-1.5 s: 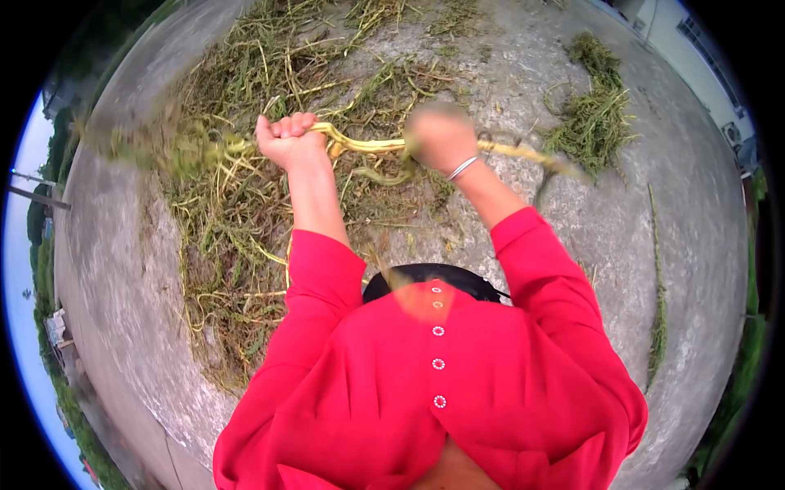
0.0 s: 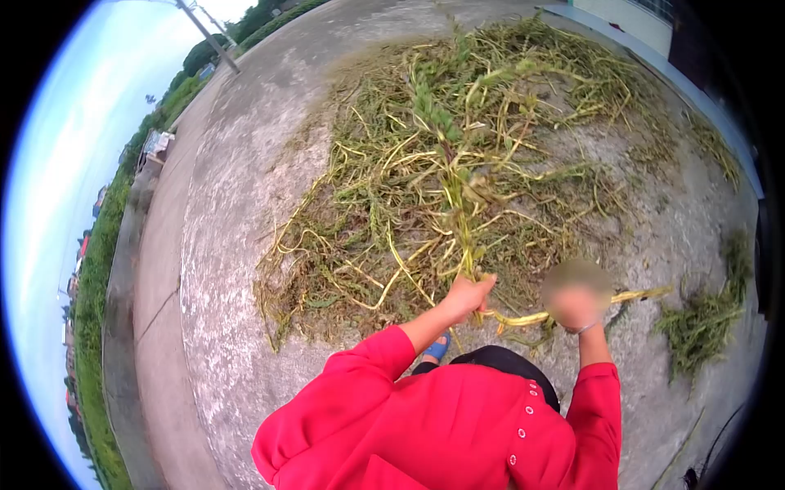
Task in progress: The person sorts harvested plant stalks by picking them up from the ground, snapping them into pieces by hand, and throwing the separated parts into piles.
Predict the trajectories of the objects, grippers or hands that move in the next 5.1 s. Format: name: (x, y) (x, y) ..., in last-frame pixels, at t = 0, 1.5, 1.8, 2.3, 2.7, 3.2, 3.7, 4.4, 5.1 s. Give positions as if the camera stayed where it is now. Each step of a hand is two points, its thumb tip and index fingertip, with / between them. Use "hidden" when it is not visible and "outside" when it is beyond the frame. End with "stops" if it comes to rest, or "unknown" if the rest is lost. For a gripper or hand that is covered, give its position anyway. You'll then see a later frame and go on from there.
thick yellow stalk with green branch: (521, 321) (667, 425) outside outside outside outside outside outside outside
leafy yellow-green stalk top: (449, 171) (498, 195) (560, 232) (655, 372) outside outside hidden hidden hidden
left hand: (496, 276)/(490, 289) (440, 227)/(432, 229) (493, 238)/(480, 246) (606, 348)/(599, 343) (624, 457)/(622, 451) outside outside outside (633, 304)/(627, 301)
right hand: (558, 306)/(560, 303) (705, 409)/(698, 416) outside outside outside outside unknown

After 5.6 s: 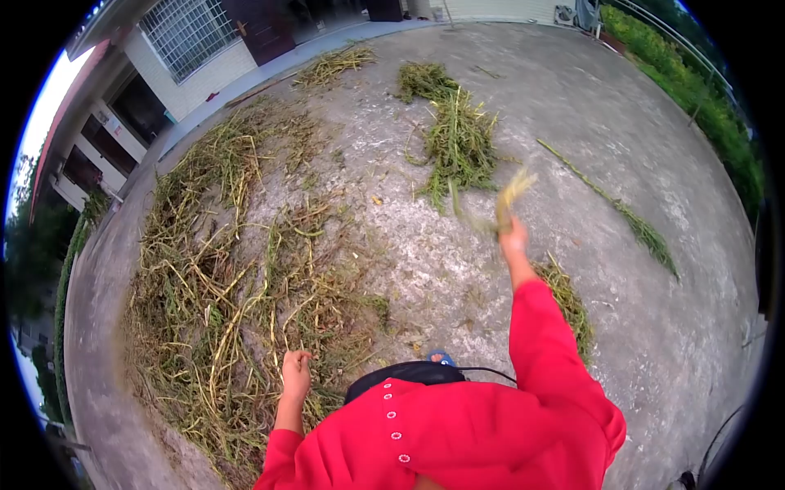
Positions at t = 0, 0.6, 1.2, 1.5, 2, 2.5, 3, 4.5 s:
thin brownish stalk: hidden hidden hidden hidden hidden hidden (324, 399) (321, 376)
left hand: (305, 357)/(308, 357) (363, 280)/(371, 278) (426, 285)/(424, 281) (351, 358)/(349, 358) (347, 438)/(348, 441) (344, 453)/(347, 457) (332, 410)/(324, 412) (314, 392)/(317, 400)
right hand: (497, 227)/(505, 216) (369, 324)/(348, 294) (509, 325)/(510, 317) (553, 331)/(554, 324) (512, 288)/(513, 283) (448, 366)/(456, 363) (466, 383)/(474, 383) (318, 377)/(322, 370)

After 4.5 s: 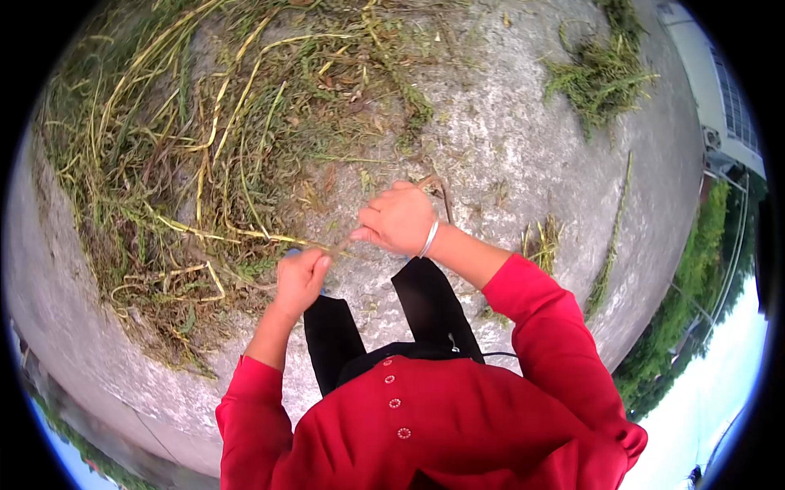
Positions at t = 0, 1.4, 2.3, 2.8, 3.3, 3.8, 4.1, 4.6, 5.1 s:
thin brownish stalk: (362, 230) (511, 337) (621, 257) (645, 252) (561, 305) hidden hidden hidden hidden
green leafy stalk: (260, 144) (260, 144) (260, 144) (260, 144) (260, 144) (260, 144) (260, 144) (274, 153) (365, 210)
left hand: (329, 254)/(319, 267) (505, 381)/(515, 378) (628, 259)/(619, 247) (667, 229)/(663, 223) (524, 259)/(510, 248) (353, 243)/(350, 248) (281, 200)/(279, 202) (276, 169)/(266, 165) (377, 215)/(376, 207)
right hand: (361, 234)/(378, 225) (503, 316)/(506, 314) (618, 245)/(619, 243) (616, 272)/(630, 231) (570, 294)/(571, 291) (513, 260)/(511, 255) (460, 280)/(459, 266) (433, 284)/(432, 277) (398, 216)/(397, 202)

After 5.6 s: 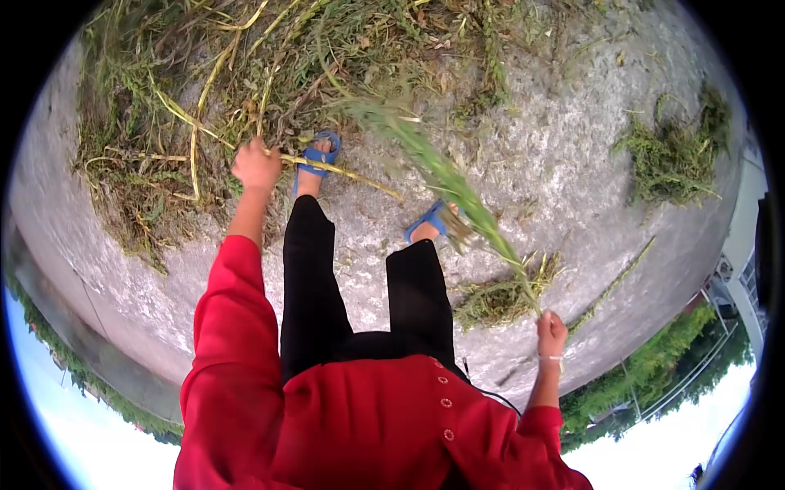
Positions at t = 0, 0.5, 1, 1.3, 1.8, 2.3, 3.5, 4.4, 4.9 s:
green leafy stalk: (448, 181) (571, 261) (622, 224) (632, 276) (544, 403) (515, 465) hidden hidden hidden
long yellow stalk with leafy tip: (280, 157) (266, 147) (226, 191) (215, 382) hidden (688, 422) (687, 448) (654, 478) (681, 454)
left hand: (276, 151)/(263, 138) (273, 129)/(260, 131) (224, 179)/(228, 184) (91, 251)/(114, 277) unknown
right hand: (545, 312)/(539, 324) (556, 367)/(544, 383) (568, 351)/(549, 361) (552, 362)/(532, 367) (477, 399)/(475, 394) (515, 431)/(515, 425) (668, 426)/(667, 419) (666, 439)/(663, 423) (683, 414)/(670, 406)

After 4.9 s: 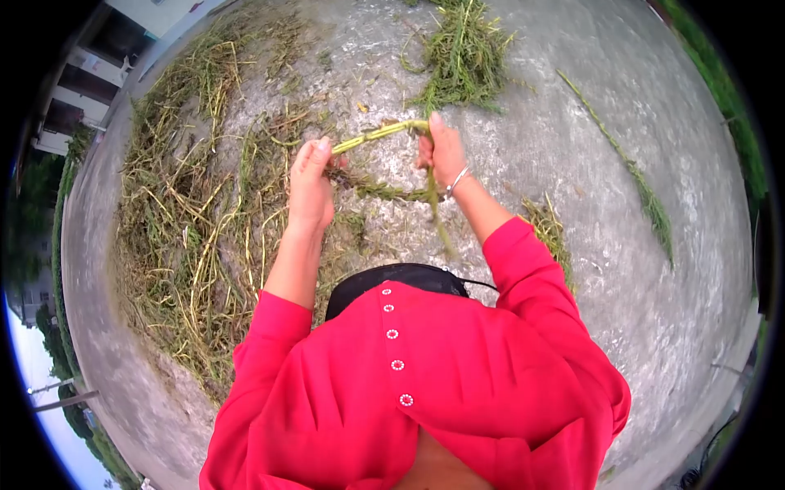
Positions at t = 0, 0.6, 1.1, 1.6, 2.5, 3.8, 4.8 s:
long yellow stalk with leafy tip: (378, 132) (509, 158) (286, 244) (287, 221) (535, 239) hidden hidden
dry brown stalk: hidden hidden hidden hidden hidden (307, 301) (298, 287)
left hand: (321, 142)/(327, 153) (237, 150)/(245, 142) (230, 198)/(238, 205) (208, 219)/(219, 223) (377, 227)/(374, 212) (314, 308)/(307, 308) (302, 284)/(301, 282)
right hand: (434, 116)/(427, 149) (540, 216)/(546, 221) (526, 307)/(528, 307) (419, 56)/(434, 35) (531, 260)/(537, 259) (442, 318)/(447, 322) (320, 274)/(310, 263)

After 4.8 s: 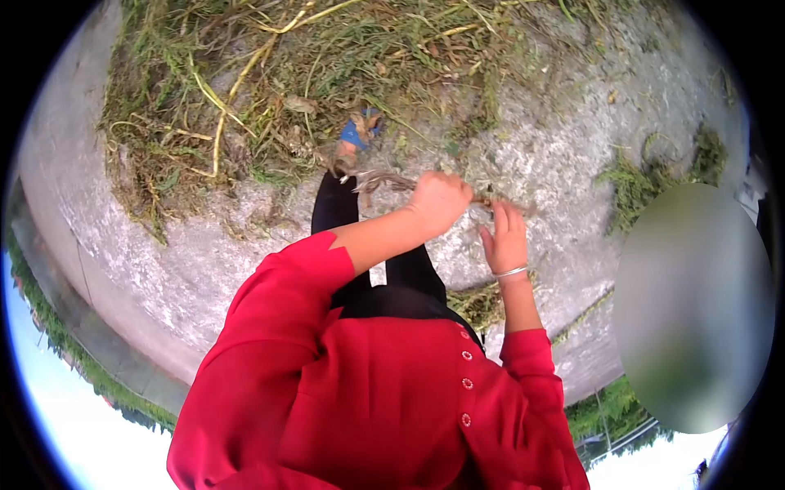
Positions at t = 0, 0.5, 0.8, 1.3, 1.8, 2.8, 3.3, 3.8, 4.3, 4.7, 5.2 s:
dry brown stalk: (442, 190) (497, 258) (529, 267) (558, 328) (477, 408) (346, 377) (374, 379) (410, 385) (493, 452) outside (591, 319)
brown stalk with green leafy tip: hidden hidden hidden (510, 229) (597, 45) (621, 336) (553, 399) (535, 376) hidden hidden hidden
left hand: (454, 202)/(456, 195) (500, 273)/(520, 260) (426, 216)/(445, 180) (547, 166)/(536, 186) unknown
right hand: (483, 229)/(495, 204) (517, 289)/(516, 293) (535, 332)/(528, 339) (539, 353)/(538, 357) (461, 406)/(461, 406) (332, 384)/(327, 383) (362, 386)/(355, 384) (398, 391)/(391, 390) (503, 460)/(503, 455) outside (556, 333)/(567, 322)

